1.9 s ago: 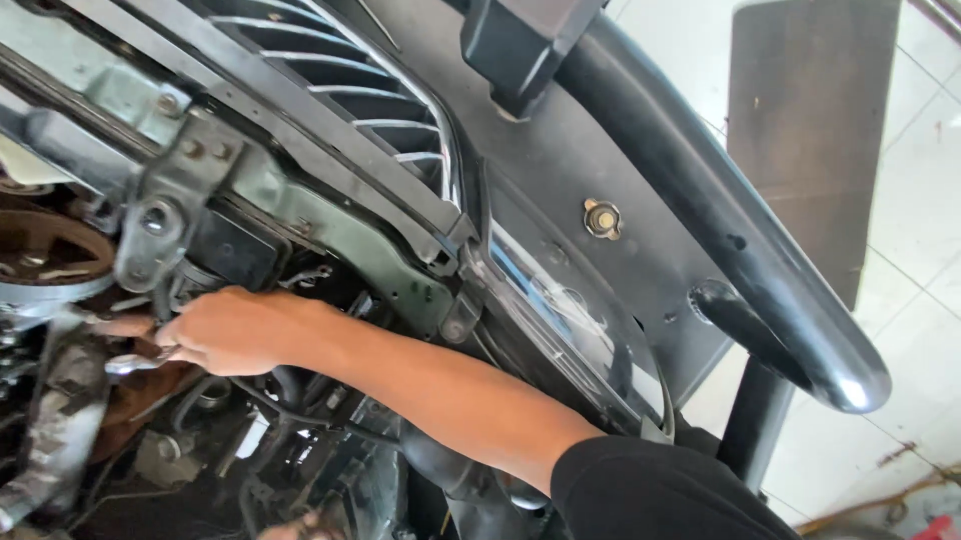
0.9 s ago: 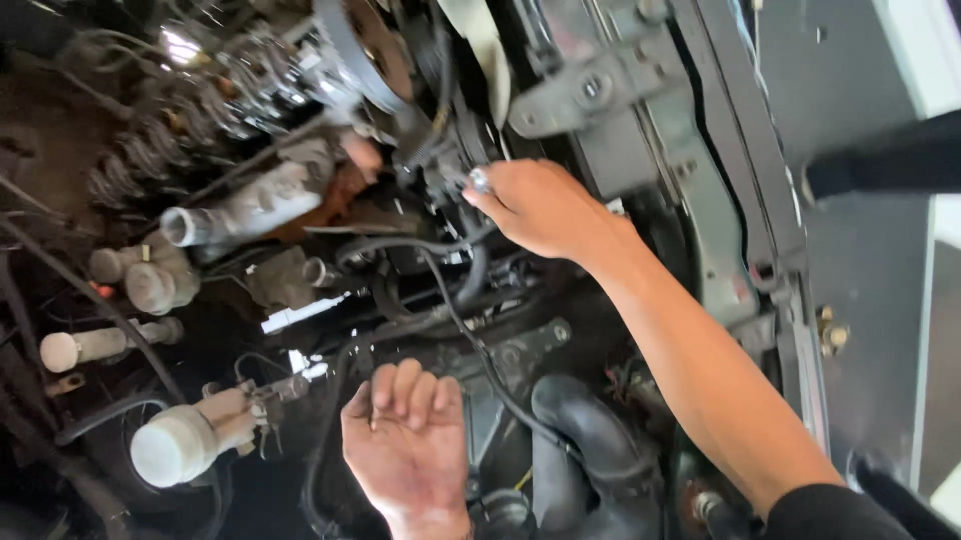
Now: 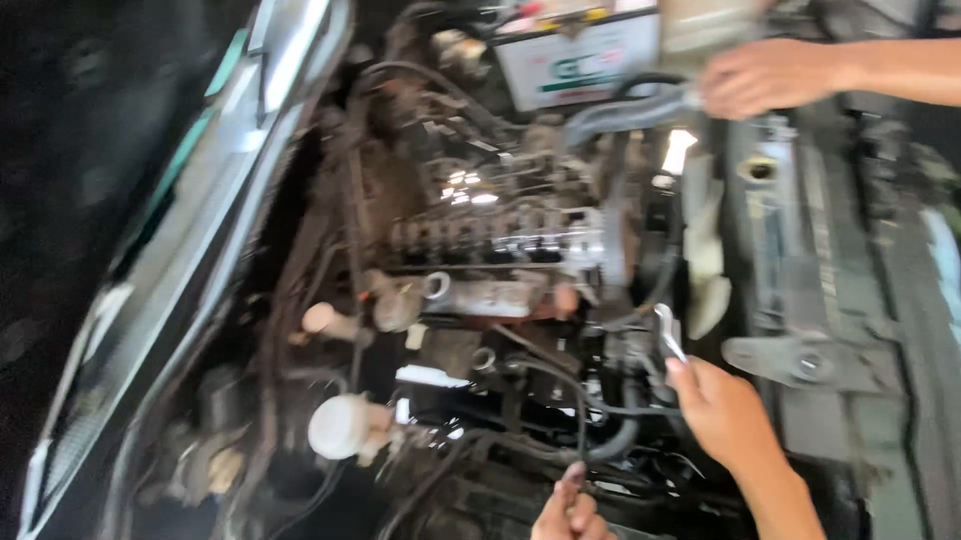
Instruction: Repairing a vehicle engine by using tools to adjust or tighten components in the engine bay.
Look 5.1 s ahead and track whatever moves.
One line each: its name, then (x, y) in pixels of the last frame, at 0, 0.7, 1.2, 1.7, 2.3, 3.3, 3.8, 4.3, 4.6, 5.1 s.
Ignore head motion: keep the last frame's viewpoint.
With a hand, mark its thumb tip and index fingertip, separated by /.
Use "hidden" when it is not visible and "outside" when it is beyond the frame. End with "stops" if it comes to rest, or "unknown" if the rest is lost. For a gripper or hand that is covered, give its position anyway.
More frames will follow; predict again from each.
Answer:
silver offset ring wrench: (676, 348) (668, 342) (667, 348) (665, 359) (663, 361) (711, 349) (662, 320) (684, 316) (688, 319) (692, 315)
left hand: (555, 484)/(576, 468) (643, 150)/(659, 153) (819, 84)/(801, 71) (863, 141)/(849, 132) (941, 368)/(917, 288) (616, 525)/(621, 498) (590, 444)/(584, 428) (464, 311)/(464, 316) (457, 323)/(465, 325) (456, 316)/(461, 322)
right hand: (672, 367)/(676, 380) (674, 350)/(681, 368) (673, 359)/(682, 377) (666, 363)/(676, 380) (666, 371)/(683, 386) (707, 361)/(720, 360) (668, 339)/(662, 340) (688, 331)/(687, 337) (688, 331)/(687, 340) (695, 328)/(693, 337)

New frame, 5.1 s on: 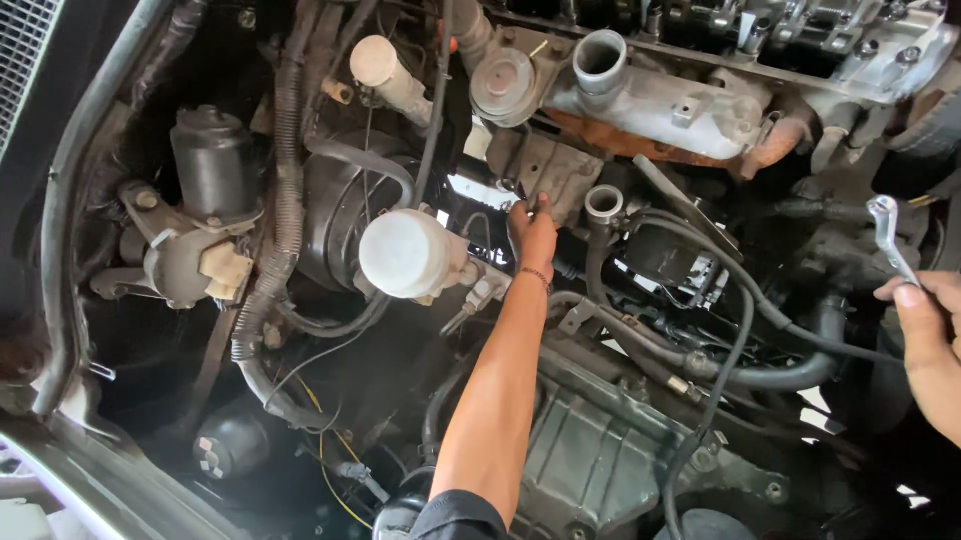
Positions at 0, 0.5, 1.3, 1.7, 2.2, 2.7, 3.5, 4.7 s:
silver offset ring wrench: (907, 273) (906, 267) (875, 266) (890, 271) (893, 251) (900, 255) (903, 245) (876, 271)
left hand: (542, 194)/(542, 202) (537, 192)/(545, 195) (568, 196)/(568, 215) (563, 206)/(563, 217) (531, 177)/(529, 174) (542, 186)/(527, 173) (567, 181)/(576, 189) (577, 197)/(587, 216)
right hand: (907, 290)/(886, 299) (905, 279)/(886, 286) (871, 279)/(860, 285) (885, 284)/(870, 286) (889, 265)/(875, 271) (896, 268)/(883, 269) (898, 259)/(888, 267) (885, 288)/(863, 280)

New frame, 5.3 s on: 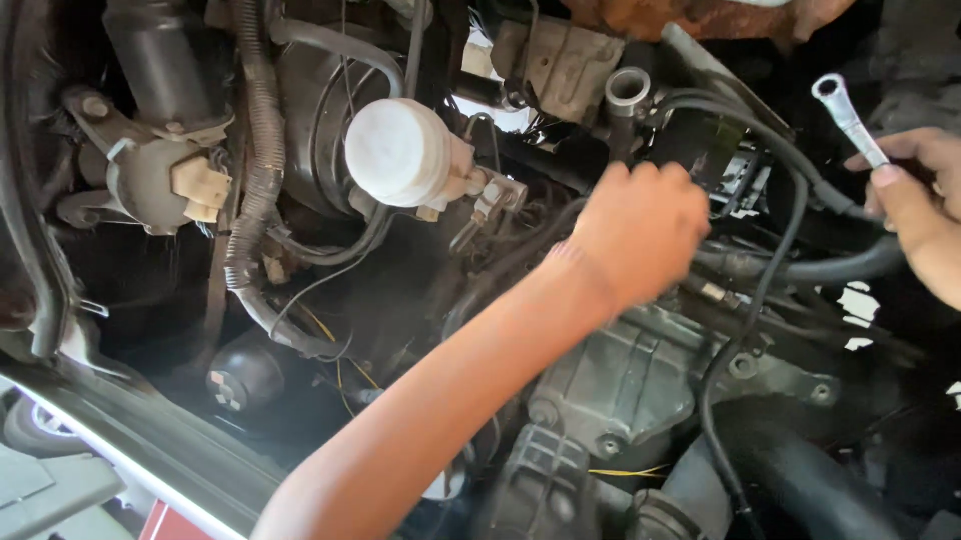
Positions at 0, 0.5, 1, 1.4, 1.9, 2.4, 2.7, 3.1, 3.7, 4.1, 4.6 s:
silver offset ring wrench: (875, 158) (852, 171) (664, 157) (673, 145) (717, 163) (612, 217) (579, 198) (559, 167) (532, 196) (526, 187) (520, 189)
left hand: (680, 236)/(672, 228) (587, 335)/(558, 304) (603, 420)/(593, 315) (572, 404)/(583, 310) (573, 384)/(593, 317) (611, 280)/(620, 246) (593, 235)/(595, 229) (571, 131)/(538, 150) (528, 199)/(502, 233) (519, 184)/(499, 216) (510, 192)/(491, 219)
right hand: (879, 173)/(859, 166) (872, 176)/(833, 171) (661, 132)/(650, 107) (671, 121)/(651, 128) (702, 150)/(682, 148) (651, 158)/(613, 183) (583, 163)/(579, 163) (559, 190)/(573, 178) (573, 170)/(554, 170) (566, 162)/(551, 146) (553, 159)/(542, 158)

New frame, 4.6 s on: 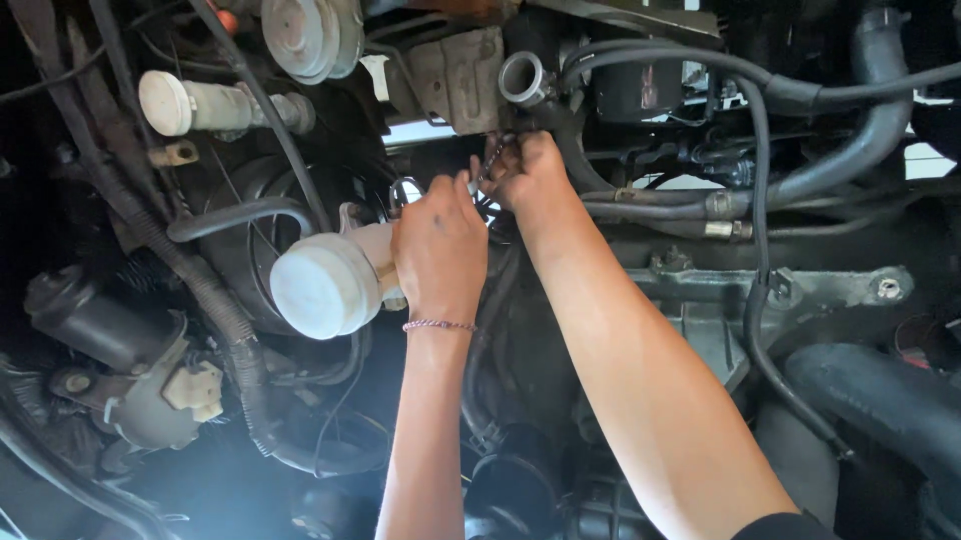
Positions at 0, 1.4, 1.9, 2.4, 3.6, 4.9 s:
silver offset ring wrench: (486, 168) (478, 157) hidden hidden (501, 180) (495, 210)
left hand: (463, 174)/(456, 205) (477, 174)/(467, 199) (480, 159)/(470, 170) (484, 172)/(466, 185) (505, 221)/(490, 217) (452, 224)/(445, 215)
right hand: (518, 128)/(505, 131) (508, 145)/(504, 131) (513, 147)/(524, 141) unknown

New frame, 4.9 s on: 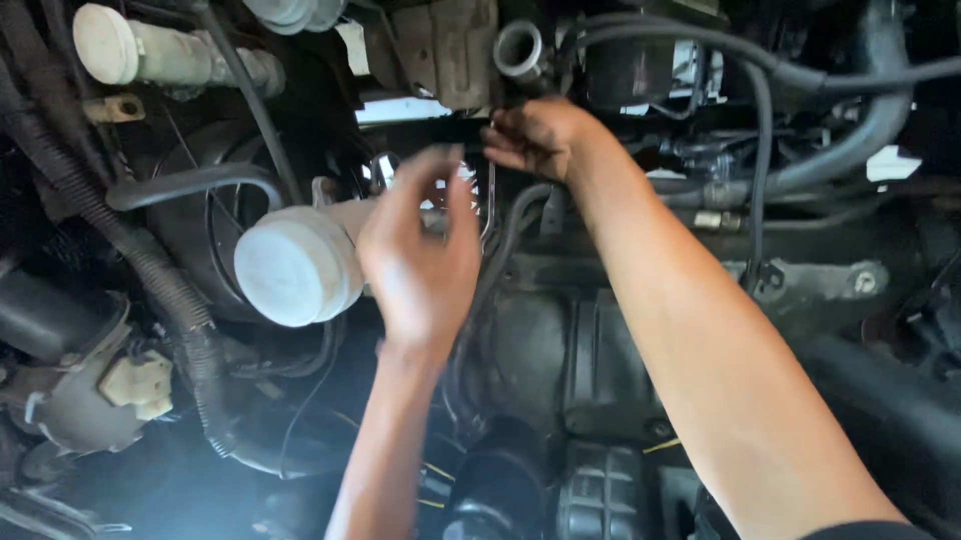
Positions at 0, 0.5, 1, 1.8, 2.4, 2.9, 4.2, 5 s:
silver offset ring wrench: (491, 187) (497, 192) (492, 191) (500, 184) (512, 185) (511, 191) (518, 204) (523, 211)
left hand: (470, 183)/(463, 173) (483, 306)/(449, 266) (402, 348)/(411, 321) (479, 260)/(477, 251) (478, 266)/(483, 263) (482, 265)/(480, 251) (493, 264)/(498, 254) (506, 285)/(496, 260)
right hand: (501, 109)/(495, 113) (511, 115)/(502, 119) (512, 107)/(509, 111) (520, 119)/(515, 123) (551, 125)/(535, 125) (538, 144)/(533, 136) (531, 142)/(530, 140) (532, 147)/(535, 150)

